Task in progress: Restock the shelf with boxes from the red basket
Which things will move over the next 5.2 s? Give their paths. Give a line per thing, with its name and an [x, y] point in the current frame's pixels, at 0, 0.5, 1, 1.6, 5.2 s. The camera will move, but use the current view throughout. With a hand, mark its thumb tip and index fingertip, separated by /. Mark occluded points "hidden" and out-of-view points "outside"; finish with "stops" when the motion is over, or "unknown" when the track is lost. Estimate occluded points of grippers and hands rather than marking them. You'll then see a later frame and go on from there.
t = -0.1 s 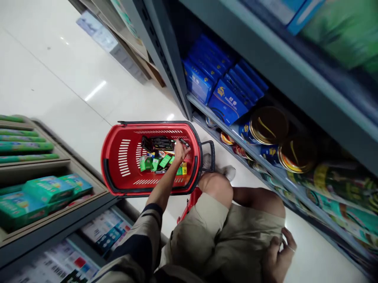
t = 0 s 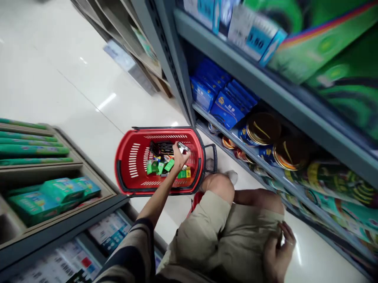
black box with yellow stripe: [183, 149] outside hidden hidden hidden
left hand: [189, 151]/[180, 142] outside unknown
right hand: [273, 233]/[279, 221] outside/[289, 272] unknown

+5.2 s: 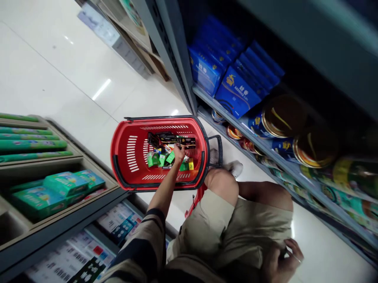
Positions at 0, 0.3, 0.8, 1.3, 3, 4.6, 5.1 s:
black box with yellow stripe: [186, 143] [178, 149] hidden hidden hidden hidden hidden
left hand: [183, 147]/[180, 145] [167, 163]/[156, 144] unknown
right hand: [275, 249]/[290, 240] [255, 248]/[252, 233] unknown

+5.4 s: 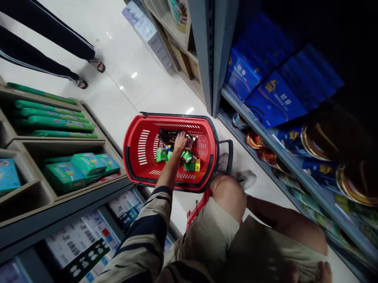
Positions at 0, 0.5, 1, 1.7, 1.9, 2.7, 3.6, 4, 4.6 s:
black box with yellow stripe: [185, 141] [189, 169] hidden hidden hidden hidden hidden hidden hidden
left hand: [186, 141]/[188, 137] [192, 157]/[197, 146] unknown

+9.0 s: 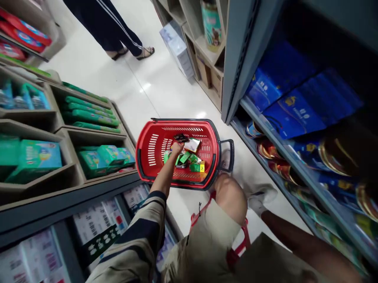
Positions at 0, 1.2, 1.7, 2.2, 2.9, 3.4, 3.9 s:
black box with yellow stripe: [181, 139] outside hidden hidden hidden hidden hidden
left hand: [183, 146]/[181, 148] [224, 258]/[219, 244] unknown

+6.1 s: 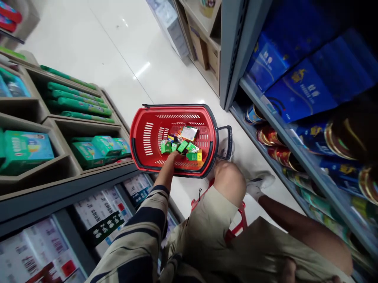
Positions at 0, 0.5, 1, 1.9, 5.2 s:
black box with yellow stripe: hidden [169, 148] outside hidden hidden

